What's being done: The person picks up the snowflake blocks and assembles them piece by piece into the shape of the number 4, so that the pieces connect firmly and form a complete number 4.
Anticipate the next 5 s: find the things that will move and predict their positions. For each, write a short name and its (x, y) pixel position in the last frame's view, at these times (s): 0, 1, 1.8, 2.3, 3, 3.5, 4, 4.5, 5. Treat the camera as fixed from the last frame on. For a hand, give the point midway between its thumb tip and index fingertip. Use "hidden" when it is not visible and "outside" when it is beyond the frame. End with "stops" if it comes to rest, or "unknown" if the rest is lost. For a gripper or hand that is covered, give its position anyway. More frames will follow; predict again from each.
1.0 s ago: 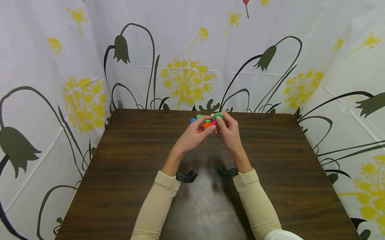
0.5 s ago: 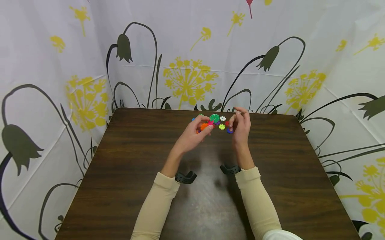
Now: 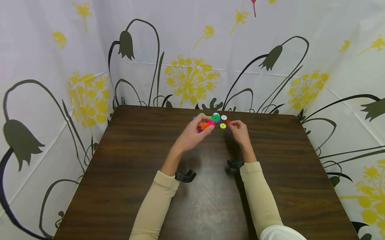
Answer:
dark blue snowflake block: (229, 130) (232, 130) (229, 127) (230, 119) (224, 119) (221, 120) (222, 121) (219, 121) (217, 122)
right hand: (222, 124) (224, 130) (224, 127) (225, 120) (219, 119) (216, 120) (215, 123) (213, 125) (212, 125)

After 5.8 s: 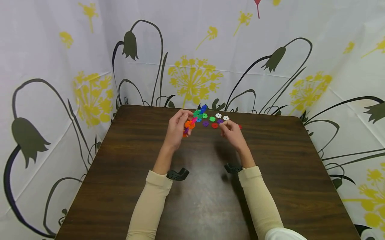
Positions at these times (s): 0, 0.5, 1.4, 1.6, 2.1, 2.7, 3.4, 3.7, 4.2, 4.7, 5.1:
multicolored snowflake block assembly: (191, 124) (189, 123) (189, 123) (191, 124) (191, 126) (193, 125) (196, 122) (197, 123) (198, 124) stops
dark blue snowflake block: (204, 109) (201, 107) (201, 106) (201, 108) (202, 111) (201, 110) (208, 114) (210, 114) (212, 117) stops
red snowflake block: (215, 125) (215, 125) (214, 125) (216, 125) (216, 122) (218, 116) (216, 111) (217, 111) stops
left hand: (183, 114) (182, 114) (182, 114) (185, 115) (187, 118) (188, 117) (193, 120) (195, 121) (197, 123) (198, 123) (200, 124)
right hand: (212, 127) (209, 126) (208, 127) (209, 127) (210, 124) (212, 116) (211, 112) stops

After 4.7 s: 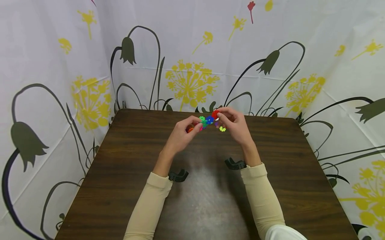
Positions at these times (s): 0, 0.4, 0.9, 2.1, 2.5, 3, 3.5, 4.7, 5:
multicolored snowflake block assembly: (196, 127) (197, 127) (201, 131) (193, 123) (192, 123) (192, 123) (191, 123) stops
dark blue snowflake block: (210, 121) (210, 119) (209, 122) (195, 106) (195, 107) (195, 108) (190, 107) (180, 109) (181, 110)
red snowflake block: (215, 115) (216, 113) (212, 116) (197, 99) (196, 100) (196, 100) (189, 101) (176, 103) (177, 103)
left hand: (195, 125) (197, 126) (196, 128) (186, 115) (186, 117) (188, 130) stops
right hand: (209, 114) (208, 113) (204, 116) (185, 137) (185, 136) (186, 134) (188, 133) (228, 127) (229, 129)

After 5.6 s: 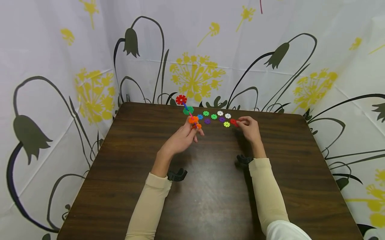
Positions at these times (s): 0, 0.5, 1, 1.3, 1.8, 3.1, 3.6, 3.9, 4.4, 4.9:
multicolored snowflake block assembly: (192, 119) (196, 119) (198, 117) (204, 114) (204, 117) (203, 113) stops
dark blue snowflake block: (185, 106) (190, 106) (195, 102) (206, 98) (211, 111) (204, 95) stops
red snowflake block: (181, 100) (186, 100) (193, 95) (207, 90) (214, 105) (204, 86) (202, 87) (202, 86) (203, 85) (206, 86)
red snowflake block: (236, 123) (228, 117) (220, 119) (213, 122) (208, 123) stops
right hand: (230, 121) (224, 117) (214, 119) (207, 123) (203, 123) (210, 119) (221, 120) (220, 123) (220, 125) (218, 129)

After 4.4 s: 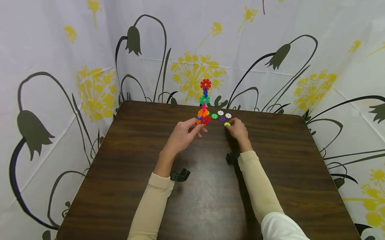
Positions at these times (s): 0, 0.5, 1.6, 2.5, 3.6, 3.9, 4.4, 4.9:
yellow snowflake block: (227, 124) (225, 128) (226, 130) (225, 129) (225, 126) (224, 121) (222, 117) (218, 116)
right hand: (220, 124) (218, 129) (219, 127) (218, 128) (218, 127) (216, 122) (213, 118) (210, 119)

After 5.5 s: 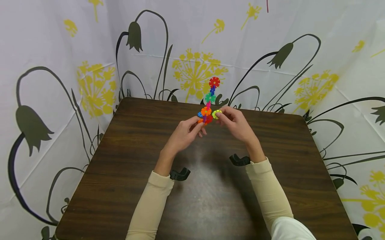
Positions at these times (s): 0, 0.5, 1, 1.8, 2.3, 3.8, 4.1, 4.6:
multicolored snowflake block assembly: (206, 110) (206, 108) (208, 107) (205, 110) (200, 112) (192, 110) (190, 109) (192, 112)
dark blue snowflake block: (212, 91) (211, 87) (218, 87) (215, 91) (210, 96) (197, 91) (197, 90) (201, 93)
red snowflake block: (214, 82) (212, 78) (221, 79) (220, 83) (214, 88) (200, 81) (199, 81) (205, 84)
yellow snowflake block: (217, 114) (215, 114) (213, 115) (211, 116) (209, 118) (201, 118) (200, 117) (202, 120)
left hand: (198, 125) (198, 125) (195, 126) (199, 120) (198, 119) (190, 117) stops
right hand: (209, 117) (208, 118) (207, 117) (206, 120) (202, 122) (226, 119) stops

